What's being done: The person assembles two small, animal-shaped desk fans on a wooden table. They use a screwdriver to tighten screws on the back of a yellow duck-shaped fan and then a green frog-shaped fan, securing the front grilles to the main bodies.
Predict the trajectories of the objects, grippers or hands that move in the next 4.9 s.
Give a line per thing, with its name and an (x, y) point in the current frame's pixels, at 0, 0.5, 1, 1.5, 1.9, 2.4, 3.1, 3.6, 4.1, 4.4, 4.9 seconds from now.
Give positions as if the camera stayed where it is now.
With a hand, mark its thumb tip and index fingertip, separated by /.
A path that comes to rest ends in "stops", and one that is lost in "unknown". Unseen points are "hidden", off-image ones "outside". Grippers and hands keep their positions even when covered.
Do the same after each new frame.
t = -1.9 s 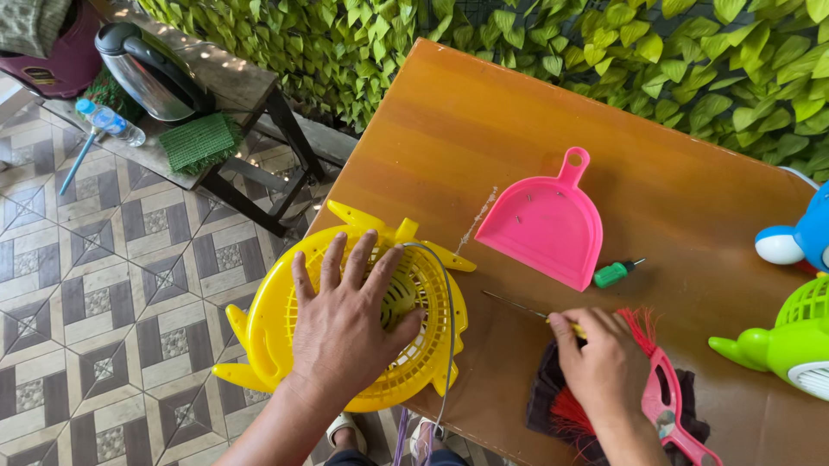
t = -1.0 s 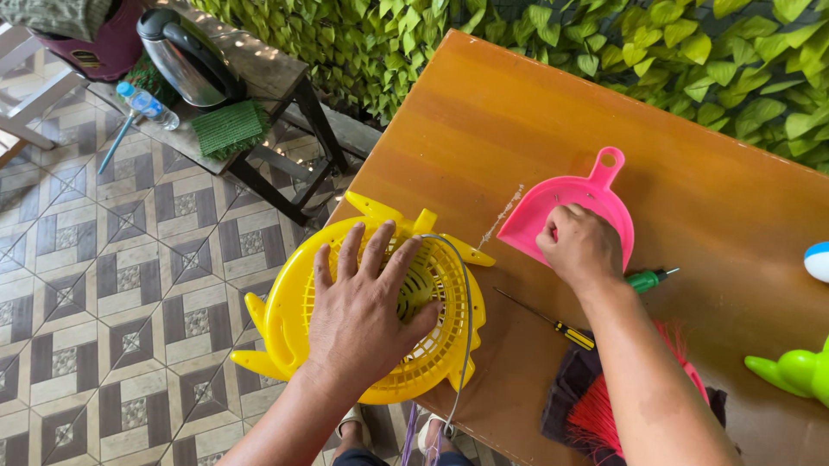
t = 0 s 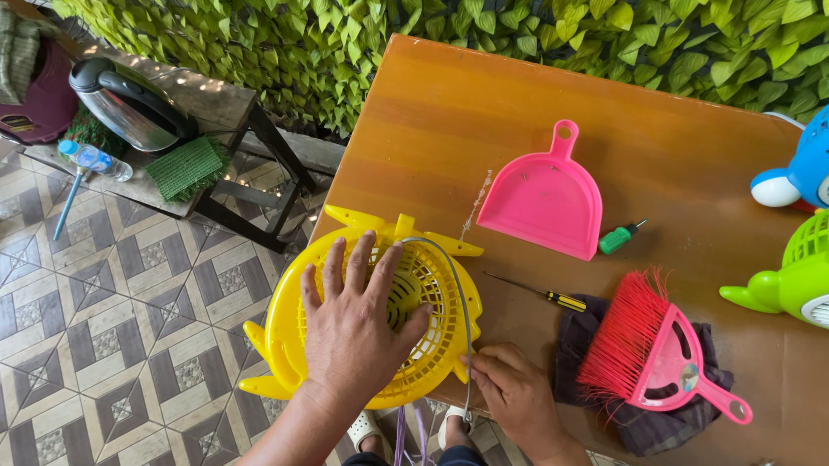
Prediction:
yellow duck-shaped desk fan: (368, 315) (367, 317) (370, 317) (371, 318) (363, 320) (359, 319) (358, 321) (360, 322) (355, 321) stops
long screwdriver with yellow and black handle: (540, 293) (540, 293) (540, 293) (535, 292) (579, 367) (492, 413) (475, 410) hidden hidden hidden hidden
left hand: (424, 311)/(394, 244) (425, 311)/(394, 245) (427, 312)/(395, 246) (429, 319)/(404, 243) (435, 324)/(416, 245) stops
right hand: (472, 372)/(470, 356) (467, 376)/(466, 366) (503, 345)/(507, 332) (564, 309)/(571, 289) (616, 376)/(618, 359) (503, 419)/(504, 406) (490, 423)/(487, 404) (461, 419)/(473, 402) (463, 409)/(480, 395) (460, 408)/(484, 398) (457, 412)/(482, 402)

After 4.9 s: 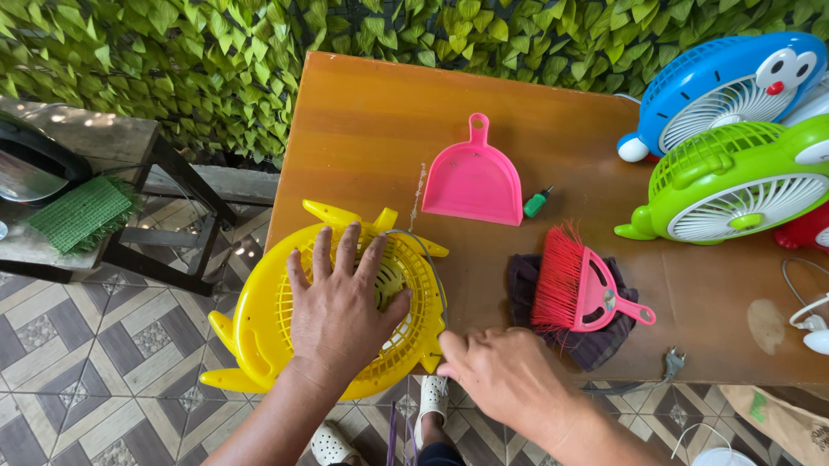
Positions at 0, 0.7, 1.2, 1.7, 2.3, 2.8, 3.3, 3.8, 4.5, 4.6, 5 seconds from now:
right hand: (444, 365)/(464, 351) (447, 367)/(462, 346) (449, 368)/(467, 350) (453, 369)/(482, 353) (457, 371)/(464, 354) (455, 364)/(473, 339) (456, 364)/(465, 351) (460, 372)/(466, 362) (451, 364)/(471, 361) (454, 363)/(469, 350) (462, 369)/(476, 370)

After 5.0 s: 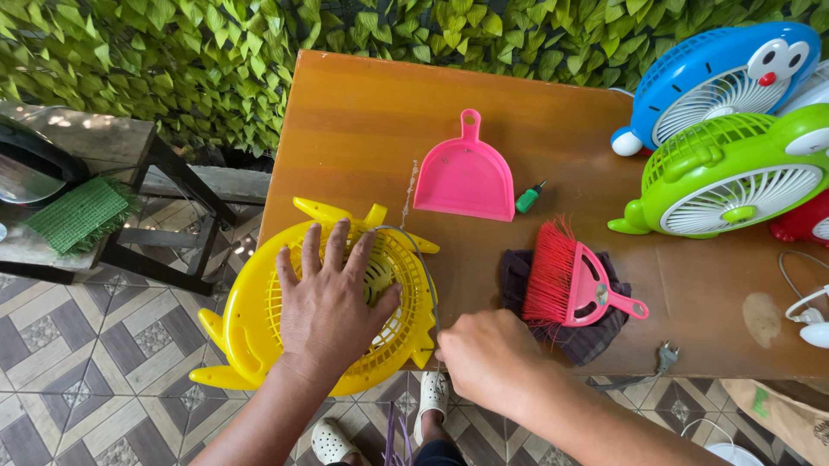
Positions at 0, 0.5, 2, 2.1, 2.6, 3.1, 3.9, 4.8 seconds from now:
long screwdriver with yellow and black handle: hidden (550, 210) (439, 352) (438, 352) (440, 347) (465, 345) hidden hidden
left hand: (396, 290)/(368, 226) (390, 283)/(343, 221) (355, 268)/(334, 227) stops
right hand: (452, 364)/(467, 365) (538, 224)/(543, 217) (424, 365)/(419, 363) (421, 363)/(417, 363) (426, 357)/(422, 346) (490, 362)/(477, 346) (420, 394)/(393, 365) (426, 377)/(380, 353)

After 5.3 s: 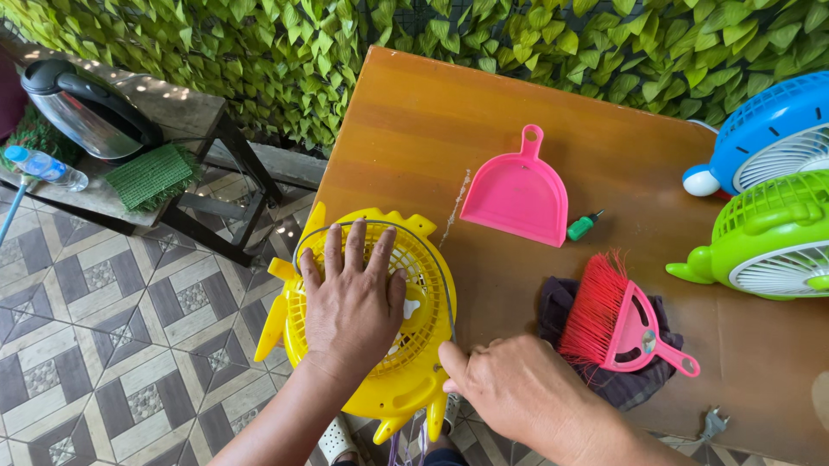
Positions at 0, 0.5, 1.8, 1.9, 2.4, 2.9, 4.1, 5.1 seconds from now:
yellow duck-shaped desk fan: (368, 317) (368, 318) (353, 320) (349, 318) (339, 312) (340, 316) (332, 323) (327, 326)
left hand: (400, 274)/(384, 228) (401, 306)/(388, 234) (406, 304)/(395, 240) (402, 303)/(390, 242) (397, 304)/(385, 241) (396, 308)/(384, 245) (395, 314)/(382, 250) (392, 319)/(381, 252)
right hand: (453, 386)/(467, 363) (450, 412)/(456, 389) (441, 425)/(449, 405) (429, 422)/(450, 406) (424, 427)/(443, 400) (431, 420)/(445, 410) (423, 436)/(428, 420) (425, 435)/(433, 413)

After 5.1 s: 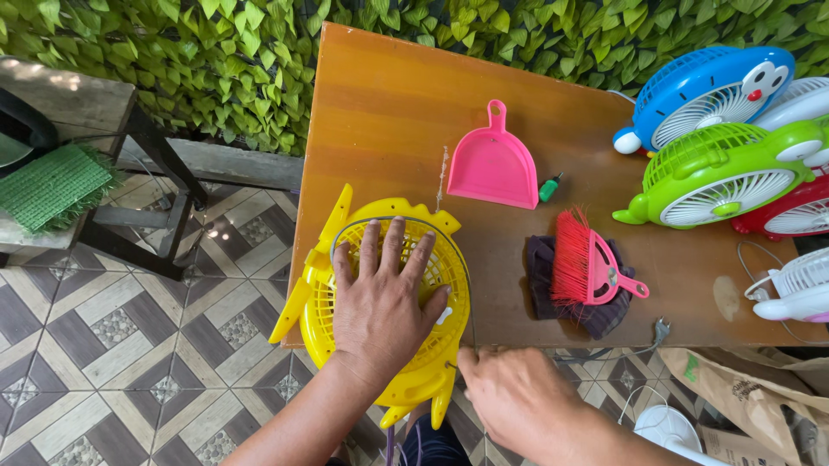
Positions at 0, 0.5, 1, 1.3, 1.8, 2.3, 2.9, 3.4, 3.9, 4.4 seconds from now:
yellow duck-shaped desk fan: (383, 307) (384, 305) (396, 293) (405, 288) (417, 281) (418, 287) (409, 296) (402, 303) (403, 300) (408, 297)
long screwdriver with yellow and black handle: (457, 369) hidden hidden hidden (482, 352) (471, 368) hidden hidden hidden hidden
left hand: (446, 289)/(426, 229) (447, 289)/(427, 229) (449, 284)/(430, 224) (451, 285)/(434, 224) (455, 280)/(436, 219) (454, 280)/(435, 221) (452, 281)/(429, 224) (451, 280)/(426, 225) (454, 281)/(429, 225) (465, 306)/(473, 238)
right hand: (480, 389)/(481, 369) (477, 391)/(473, 372) (491, 401)/(452, 366) (484, 400)/(452, 371) (509, 386)/(502, 363) (470, 408)/(472, 392) (478, 397)/(449, 356) (483, 403)/(455, 362) (500, 384)/(492, 365) (496, 379)/(492, 365)

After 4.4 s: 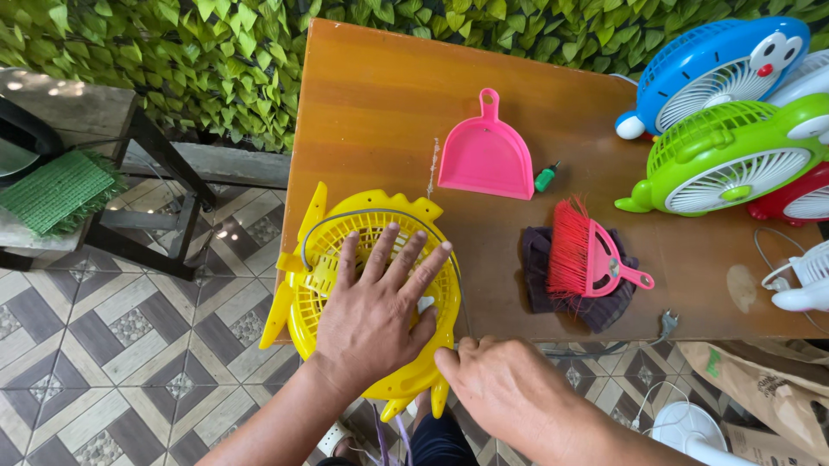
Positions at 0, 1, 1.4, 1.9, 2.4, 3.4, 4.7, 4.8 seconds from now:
yellow duck-shaped desk fan: (372, 299) (375, 299) (370, 305) (357, 305) (382, 298) (376, 305) (394, 299) (398, 301)
long screwdriver with yellow and black handle: hidden (452, 354) (532, 314) (462, 278) (491, 260) (498, 286) (513, 274) (516, 273)
left hand: (433, 307)/(438, 236) (440, 308)/(430, 243) (440, 313)/(429, 261) (242, 284)/(247, 266) (286, 335)/(293, 294) (280, 337)/(275, 316) (272, 345)/(300, 317) (285, 348)/(309, 322)
right hand: (472, 382)/(468, 367) (473, 380)/(470, 364) (543, 321)/(538, 316) (440, 300)/(454, 294) (466, 277)/(471, 276) (464, 295)/(478, 291) (473, 297)/(496, 281) (477, 296)/(499, 280)

